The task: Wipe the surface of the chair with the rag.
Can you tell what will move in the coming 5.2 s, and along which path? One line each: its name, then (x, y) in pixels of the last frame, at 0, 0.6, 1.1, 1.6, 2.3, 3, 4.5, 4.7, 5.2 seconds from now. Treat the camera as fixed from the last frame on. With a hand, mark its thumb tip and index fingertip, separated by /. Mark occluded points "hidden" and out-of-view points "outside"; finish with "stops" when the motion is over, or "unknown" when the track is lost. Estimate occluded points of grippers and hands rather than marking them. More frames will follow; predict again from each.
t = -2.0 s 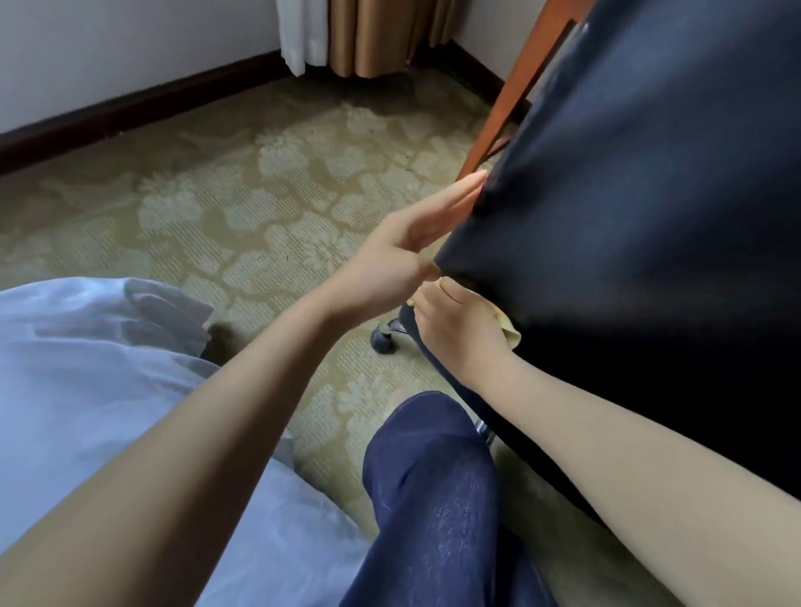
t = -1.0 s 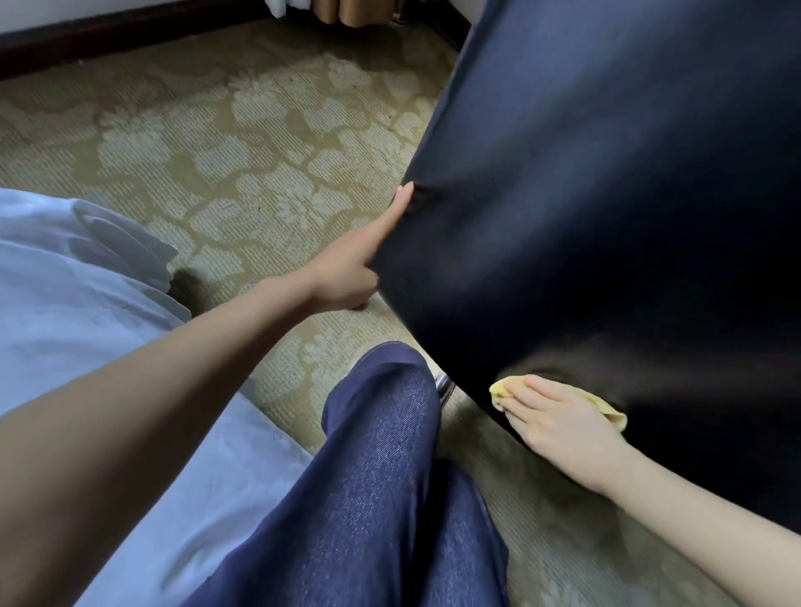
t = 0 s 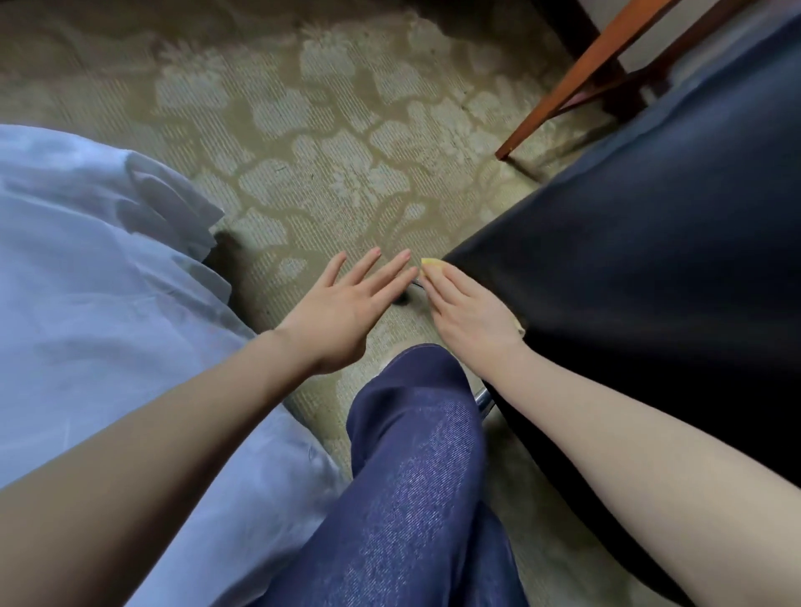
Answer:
yellow rag: (434, 264) (579, 470) outside outside hidden hidden hidden hidden hidden
black swivel chair: (676, 269) outside hidden hidden hidden hidden hidden hidden hidden
left hand: (356, 310)/(416, 253) (454, 359)/(517, 324) (525, 454)/(607, 407) outside unknown
right hand: (434, 316)/(414, 278) (554, 498)/(511, 459) outside/(748, 598) outside unknown

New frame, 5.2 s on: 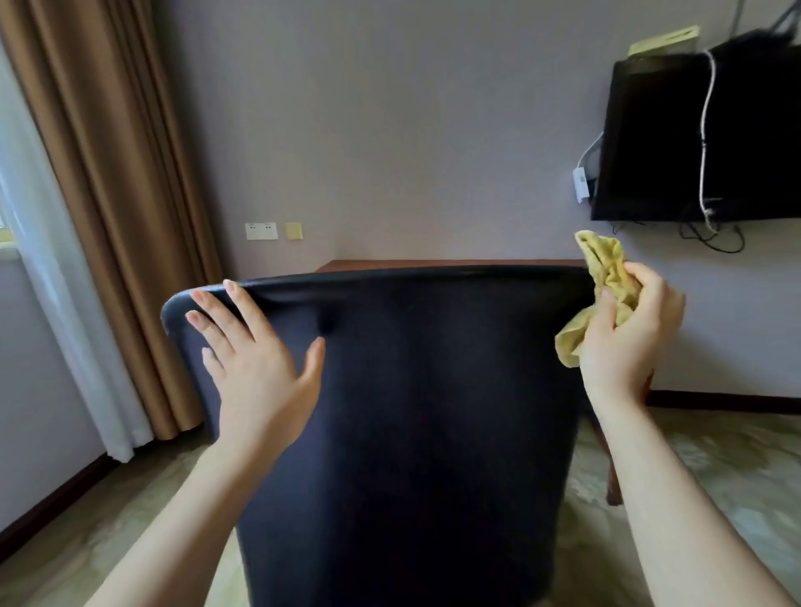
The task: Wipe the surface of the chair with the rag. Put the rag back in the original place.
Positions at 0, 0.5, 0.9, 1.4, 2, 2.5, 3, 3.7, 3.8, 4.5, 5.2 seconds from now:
yellow rag: (602, 295) (604, 349) (557, 375) (540, 275) (454, 274) (444, 268) (438, 265) (483, 271) (489, 263) (712, 237) outside
black swivel chair: (400, 438) (389, 443) (376, 441) (372, 439) (370, 333) (368, 258) (463, 262) (529, 298) (527, 289) (645, 244) hidden
left hand: (320, 335)/(225, 283) (275, 367)/(209, 283) (294, 338)/(255, 257) (375, 260)/(344, 279) (362, 270)/(336, 273) (356, 269)/(335, 257) (359, 247)/(347, 275) (379, 282)/(384, 284) (393, 269)/(393, 280) (697, 239)/(692, 220) outside
right hand: (607, 291)/(623, 267) (579, 356)/(605, 344) (533, 384)/(558, 373) (551, 280)/(548, 253) (416, 262)/(403, 261) (406, 268)/(396, 264) (416, 267)/(399, 255) (477, 276)/(451, 265) (481, 271)/(461, 260) (710, 232)/(703, 211) outside

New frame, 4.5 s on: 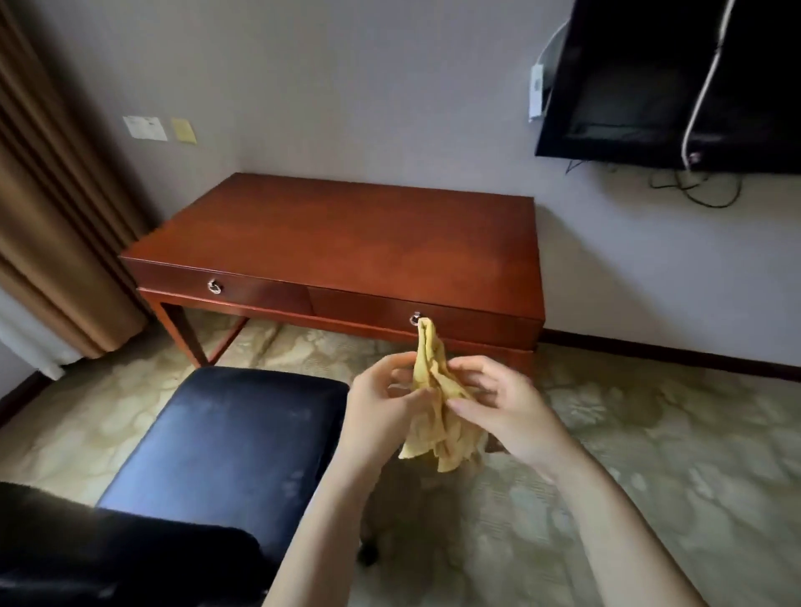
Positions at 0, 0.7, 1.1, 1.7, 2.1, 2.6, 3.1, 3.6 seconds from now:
yellow rag: (437, 407) outside outside outside outside outside outside outside
left hand: (432, 393)/(438, 361) outside outside outside outside outside outside outside
right hand: (441, 396)/(439, 364) outside outside outside outside outside outside outside

